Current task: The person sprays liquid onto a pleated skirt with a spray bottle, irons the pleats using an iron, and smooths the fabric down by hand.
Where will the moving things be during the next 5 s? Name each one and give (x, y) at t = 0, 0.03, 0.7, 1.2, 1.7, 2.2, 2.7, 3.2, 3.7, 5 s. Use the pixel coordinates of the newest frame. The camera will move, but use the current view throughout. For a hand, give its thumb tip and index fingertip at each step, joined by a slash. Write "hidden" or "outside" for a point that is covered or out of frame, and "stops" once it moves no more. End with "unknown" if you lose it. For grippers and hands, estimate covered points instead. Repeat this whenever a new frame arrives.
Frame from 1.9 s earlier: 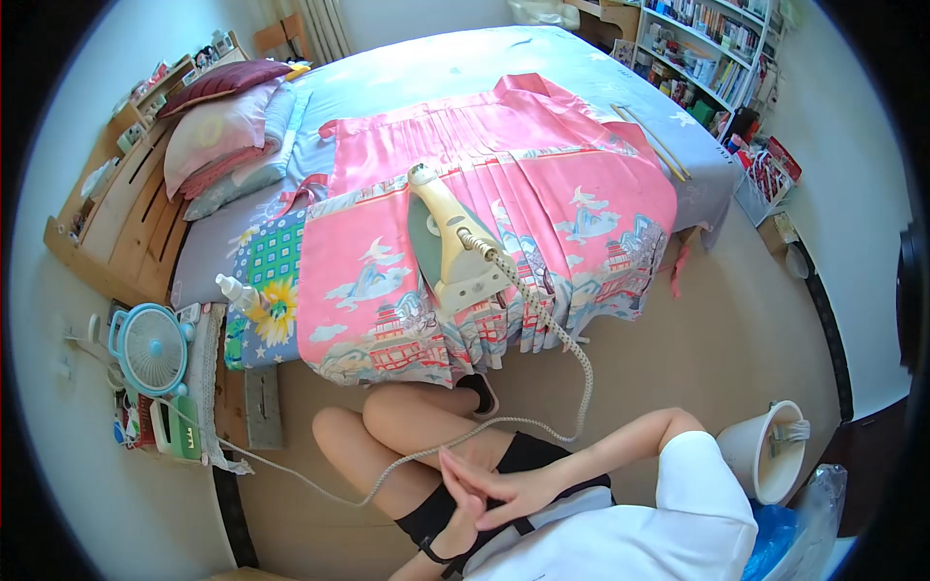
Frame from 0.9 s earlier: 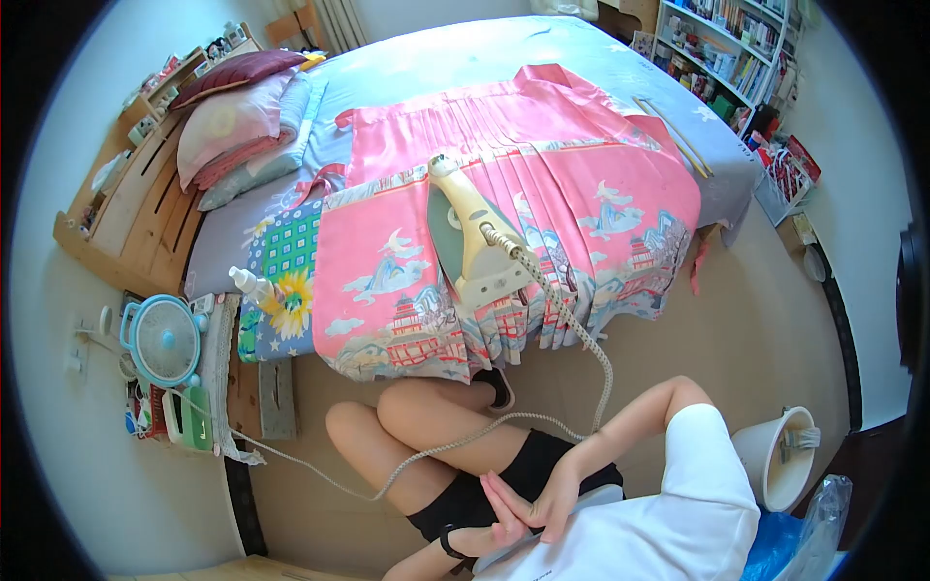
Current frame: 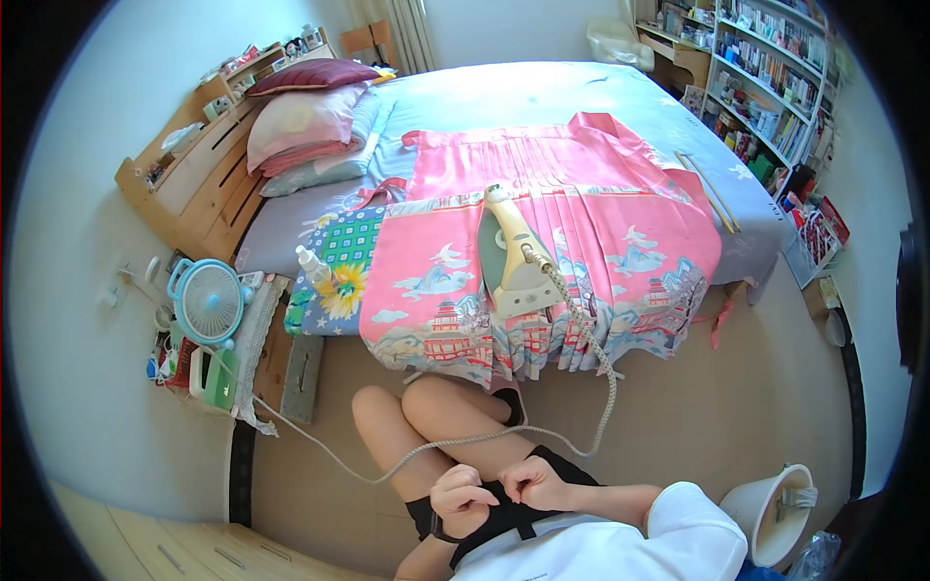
green and cream steam iron: (513, 253) (513, 253) (513, 253) (513, 253) (513, 253) (513, 253) (513, 253) (512, 250) (519, 253) (546, 248)
left hand: (485, 494)/(494, 499) (488, 496)/(498, 501) (534, 528)/(542, 517) (508, 507)/(515, 499) (471, 482)/(492, 502) (542, 493)/(537, 479) (491, 317)/(463, 309) (481, 304)/(468, 292) (472, 304)/(474, 302) (482, 301)/(470, 303)
right hand: (521, 498)/(517, 501) (521, 501)/(516, 504) (501, 458)/(525, 471) (486, 549)/(453, 501) (494, 466)/(483, 474) (502, 469)/(490, 478) (508, 197)/(516, 175) (497, 227)/(495, 187) (499, 224)/(504, 180) (552, 235)/(521, 211)

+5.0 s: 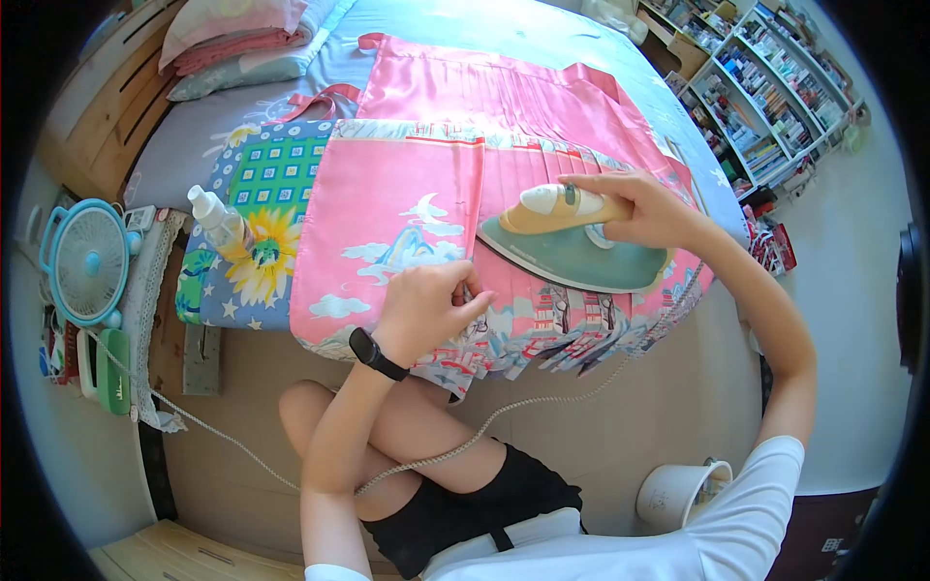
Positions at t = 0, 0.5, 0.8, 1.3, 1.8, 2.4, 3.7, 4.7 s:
green and cream steam iron: (578, 235) (581, 232) (586, 223) (612, 216) (662, 179) (651, 186) (666, 368) (599, 216)
left hand: (487, 298)/(467, 297) (490, 299)/(467, 299) (490, 299)/(469, 300) (491, 298)/(473, 296) (485, 295)/(485, 277) unknown
right hand: (602, 227)/(566, 182) (586, 222)/(574, 175) (585, 205)/(585, 163) (624, 200)/(620, 160) (703, 147)/(687, 144) (660, 152)/(655, 138) (700, 375)/(691, 317) (602, 205)/(590, 160)

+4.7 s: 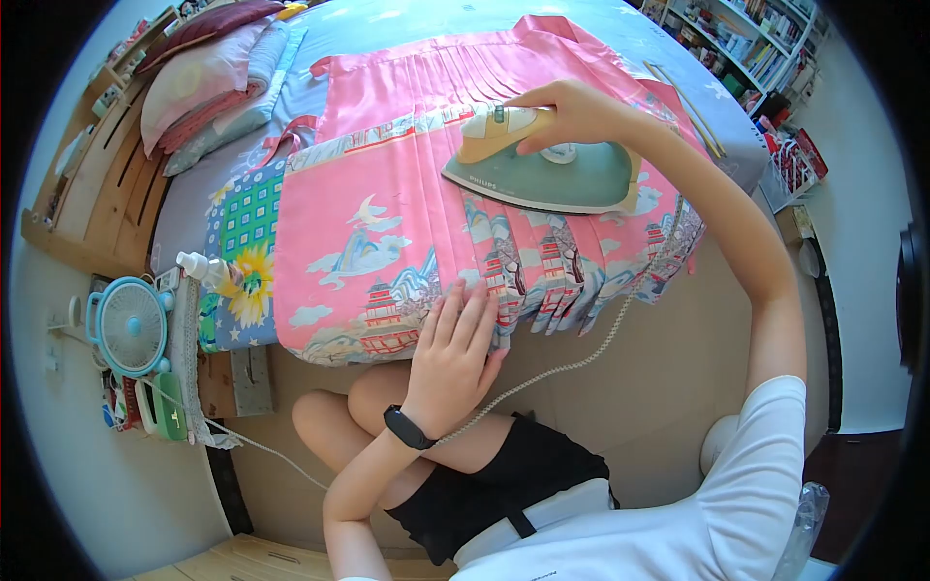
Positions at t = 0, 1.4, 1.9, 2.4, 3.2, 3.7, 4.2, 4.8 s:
green and cream steam iron: (541, 163) (546, 157) (543, 160) (539, 170) (535, 176) (533, 184) stops
left hand: (499, 351)/(491, 297) (543, 272)/(519, 233) (541, 270)/(522, 233) (502, 280)/(485, 248) (542, 313)/(531, 271) (541, 322)/(536, 283) (539, 318)/(536, 284) (537, 316)/(539, 290)
right hand: (526, 151)/(506, 110) (529, 140)/(518, 99) (532, 148)/(510, 99) (529, 163)/(497, 116) (529, 171)/(487, 122) (527, 178)/(483, 131) stops

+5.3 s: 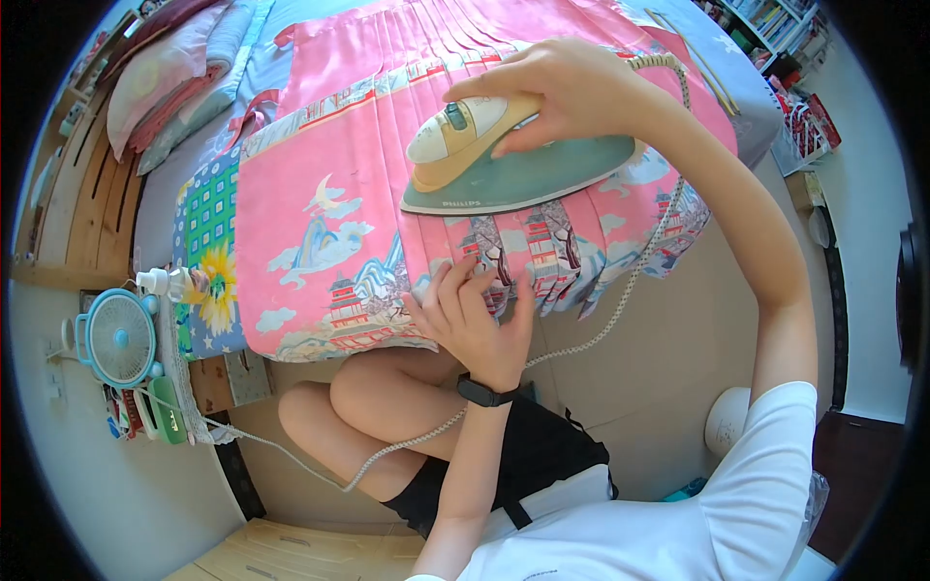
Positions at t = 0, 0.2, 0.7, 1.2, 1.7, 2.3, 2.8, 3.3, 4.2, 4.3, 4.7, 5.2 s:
green and cream steam iron: (513, 155) (514, 156) (510, 155) (507, 155) (563, 130) (524, 211) stops
left hand: (522, 277)/(495, 273) (520, 271)/(496, 273) (507, 276)/(502, 276) (503, 290)/(499, 276) (446, 321)/(421, 290) (461, 350)/(446, 318) (446, 363)/(434, 333) (396, 251)/(364, 205) (448, 365)/(455, 343) (438, 358)/(456, 351) (437, 332)/(446, 327) (461, 337)/(475, 331)
right hand: (508, 147)/(450, 96) (509, 146)/(451, 98) (512, 147)/(447, 100) (513, 148)/(467, 95) (521, 51)/outside (467, 136)/(518, 82) (658, 81)/(650, 66) (603, 346)/(600, 336) (545, 400)/(540, 390) (539, 381)/(534, 359) (497, 328)/(492, 292) (501, 330)/(499, 312)

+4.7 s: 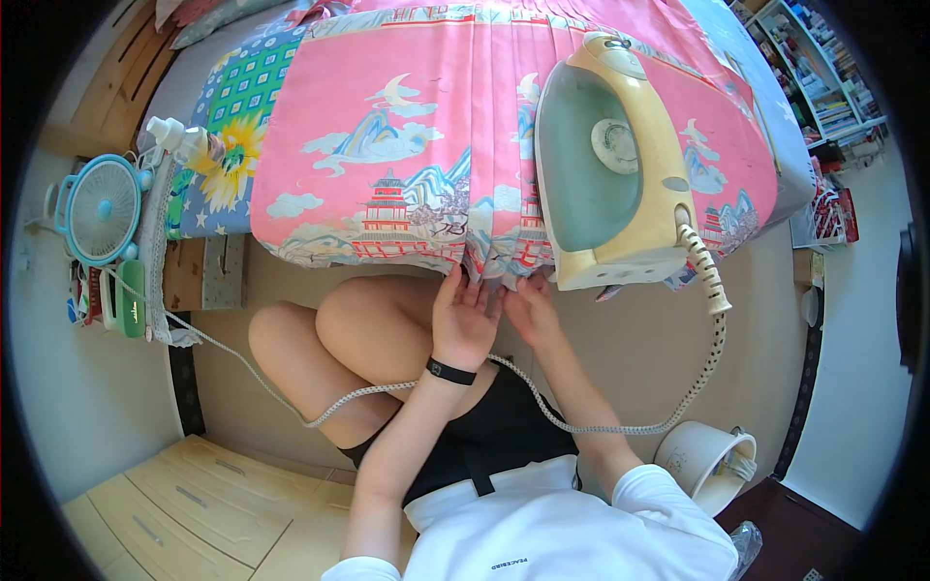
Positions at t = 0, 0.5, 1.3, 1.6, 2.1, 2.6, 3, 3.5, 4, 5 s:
green and cream steam iron: (613, 167) (613, 167) (613, 167) (613, 167) (613, 167) (613, 167) (613, 167) (608, 163) (466, 44) (344, 121)
left hand: (460, 271)/(467, 269) (479, 284)/(492, 282) (503, 296)/(505, 290) (498, 295)/(503, 290) (527, 289)/(518, 275) (538, 341)/(555, 335) (458, 226)/(455, 182) (337, 275)/(323, 238) (268, 252)/(281, 242) (277, 241)/(292, 249)
right hand: (519, 285)/(519, 249) (518, 289)/(519, 272) (520, 295)/(527, 277) (546, 304)/(540, 283) (609, 289)/(595, 269) (597, 305)/(591, 315) (723, 256)/(700, 266) (606, 112)/(638, 46) outside (324, 113)/(324, 67)

